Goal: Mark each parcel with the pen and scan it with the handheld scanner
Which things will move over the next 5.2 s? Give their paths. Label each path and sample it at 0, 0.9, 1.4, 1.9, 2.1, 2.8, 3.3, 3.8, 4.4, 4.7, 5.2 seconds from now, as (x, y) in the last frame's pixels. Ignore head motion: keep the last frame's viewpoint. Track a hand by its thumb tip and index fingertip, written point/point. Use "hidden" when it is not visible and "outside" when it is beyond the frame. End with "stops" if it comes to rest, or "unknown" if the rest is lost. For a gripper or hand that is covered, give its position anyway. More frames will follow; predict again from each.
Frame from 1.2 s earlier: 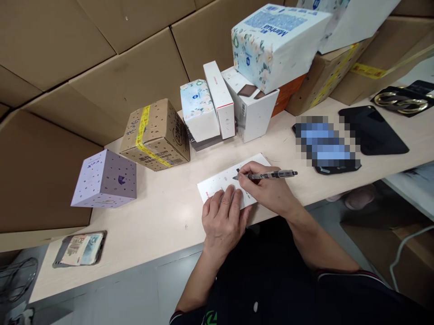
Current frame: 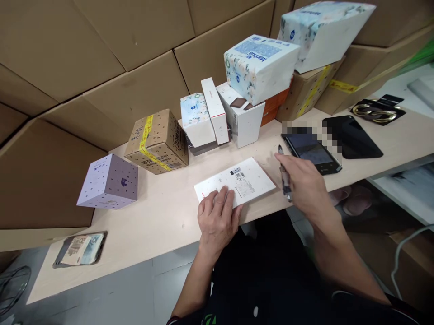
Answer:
flat white power bank box: (235, 184) (237, 191) (232, 197) (229, 201) (224, 205) (222, 204) (222, 203) (222, 206) (225, 204) (227, 203) (228, 197)
black and clear pen: (284, 173) (260, 198) stops
black handheld scanner: (311, 152) (309, 151) (305, 150) (265, 175) (249, 183) (248, 185) (249, 185) (249, 185) (263, 178) (302, 163) (310, 151)
left hand: (238, 205)/(233, 191) (238, 206)/(234, 192) (241, 212)/(244, 207) (238, 206)/(231, 190) (236, 205)/(223, 185) (241, 204)/(226, 183) (240, 205)/(227, 185) (240, 208)/(224, 187) (240, 208)/(223, 188) (240, 208)/(224, 188) (245, 207)/(232, 186)
right hand: (285, 172)/(273, 156) (295, 170)/(331, 142) (294, 164)/(320, 142) (267, 194)/(285, 161) (252, 200)/(265, 167) (253, 202)/(264, 169) (254, 201)/(263, 168) (253, 201)/(264, 168) (265, 195)/(282, 161) (296, 181)/(331, 151) (301, 164)/(332, 140)

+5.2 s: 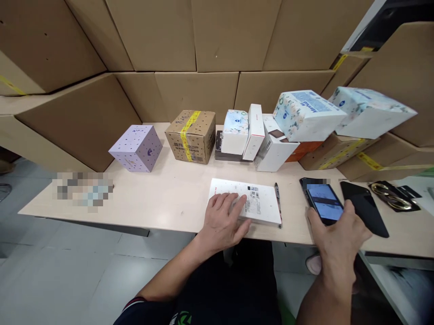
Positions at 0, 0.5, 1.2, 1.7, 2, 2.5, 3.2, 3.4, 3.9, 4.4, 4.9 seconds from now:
flat white power bank box: (244, 200) (224, 175) (228, 171) stops
black and clear pen: (278, 203) (278, 203) (278, 203) (278, 203) (278, 203) (278, 203) (278, 203) (278, 203) (278, 203) (285, 193) (386, 233)
black handheld scanner: (323, 200) (321, 197) (326, 199) (329, 202) (335, 205) stops
purple patterned box: (136, 148) (136, 148) (139, 152) (199, 203) (241, 201) (245, 207) (246, 205) (247, 204) (248, 205) (251, 206) (251, 202)
left hand: (248, 219)/(245, 196) (219, 189)/(221, 177) (146, 158)/(125, 147) (182, 228)/(177, 193) (222, 224)/(207, 178) (215, 233)/(210, 201) (215, 231)/(209, 201) (218, 230)/(211, 205) (220, 229)/(213, 204) (227, 240)/(234, 233) (253, 227)/(266, 213)
right hand: (310, 207)/(347, 199) (308, 206)/(337, 198) (315, 206)/(335, 201) (323, 208)/(342, 204) (321, 223)/(316, 214) (284, 227)/(278, 212) (272, 229)/(278, 213) (269, 225)/(274, 211) (274, 225)/(274, 210) (276, 206)/(270, 192) (335, 209)/(348, 202)

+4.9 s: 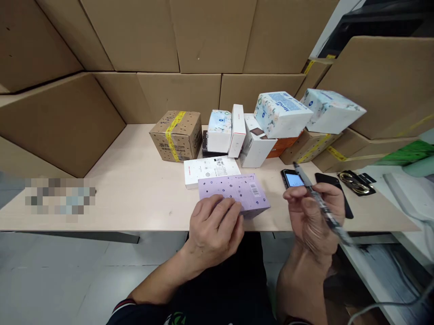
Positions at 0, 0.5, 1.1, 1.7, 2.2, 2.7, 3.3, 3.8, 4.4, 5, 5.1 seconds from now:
black and clear pen: (321, 203) (283, 182) (274, 180) (275, 181) (275, 181) (275, 181) (280, 191) (259, 179) stops
black handheld scanner: (297, 185) (297, 185) (297, 185) (297, 185) (297, 185) (297, 185) (297, 185) (297, 185) (296, 190) (293, 195) (292, 194)
left hand: (237, 219)/(247, 204) (243, 212)/(247, 195) (243, 210)/(243, 195) stops
right hand: (304, 195)/(314, 189) (254, 175)/(254, 180) (249, 176)/(250, 183) (248, 176)/(250, 184) (249, 176)/(250, 185) (251, 176)/(251, 184) (277, 188)/(272, 176) (263, 197)/(251, 181) (284, 200)/(313, 191) (284, 202)/(305, 190) (283, 206)/(306, 190)

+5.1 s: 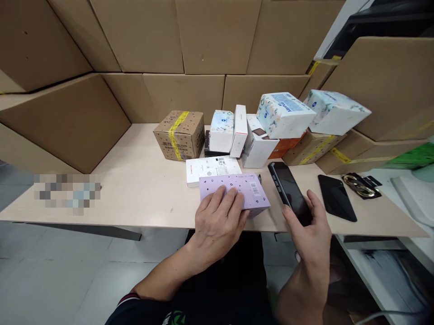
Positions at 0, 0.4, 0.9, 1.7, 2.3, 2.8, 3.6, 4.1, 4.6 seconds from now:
black handheld scanner: (291, 193) (266, 197) (263, 198) (264, 198) (266, 200) (302, 195) (297, 197) (302, 201) (302, 201)
purple patterned box: (234, 195) (231, 194) (231, 194) (231, 194) (231, 194) (234, 195) (193, 200) (124, 156) (129, 145)
left hand: (245, 210)/(243, 195) (244, 209)/(242, 186) (245, 208)/(240, 186) (245, 209)/(240, 186) (245, 209)/(239, 186) (241, 214)/(241, 192) (178, 215)/(176, 186) (127, 155)/(100, 150) (186, 176)/(185, 179)
right hand: (284, 206)/(308, 191) (262, 216)/(290, 191) (259, 216)/(289, 189) (259, 216)/(287, 189) (258, 216)/(288, 190) (285, 207)/(330, 191) (284, 205)/(311, 196) (264, 199)/(268, 190) (231, 185)/(236, 172)

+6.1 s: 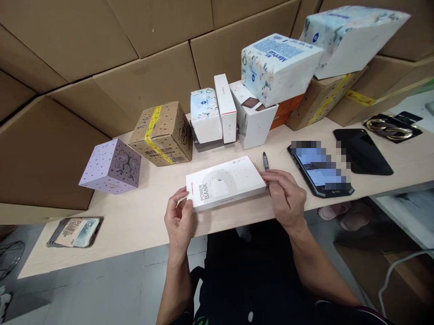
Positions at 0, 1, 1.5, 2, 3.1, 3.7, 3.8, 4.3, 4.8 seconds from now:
flat white power bank box: (226, 183) (228, 188) (230, 190) (223, 190) (223, 191) (225, 192) (225, 193) (225, 194) (223, 200)
black and clear pen: (266, 164) (272, 176) (306, 183) (256, 184) (248, 185) (261, 181) (257, 183) (254, 185) (254, 185)
black handheld scanner: (320, 170) (320, 170) (320, 170) (320, 170) (320, 170) (320, 170) (320, 170) (313, 166) (269, 185)
left hand: (189, 199)/(187, 194) (241, 210)/(242, 194) (243, 208)/(245, 199) (243, 207)/(242, 196) (243, 206)/(242, 196) (235, 208)/(242, 199) (234, 207)/(242, 199) (237, 209)/(242, 202) (235, 211)/(240, 201)
right hand: (270, 182)/(259, 181) (268, 169)/(261, 162) (286, 171)/(283, 171) (242, 182)/(241, 185) (242, 182)/(241, 185) (274, 177)/(260, 162) (274, 175)/(261, 160) (300, 181)/(328, 160) (264, 208)/(290, 180)

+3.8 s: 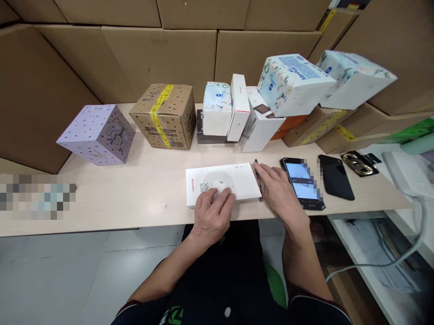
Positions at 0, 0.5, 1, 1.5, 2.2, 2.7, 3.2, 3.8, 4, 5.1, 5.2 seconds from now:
black handheld scanner: (302, 183) (299, 180) (264, 188) (242, 189) stops
left hand: (225, 202)/(235, 195) (227, 203)/(234, 197) (226, 205)/(234, 196) (220, 202)/(220, 182) stops
right hand: (266, 180)/(257, 164) (286, 190)/(312, 177) (254, 206)/(285, 185) (231, 207)/(253, 194) stops

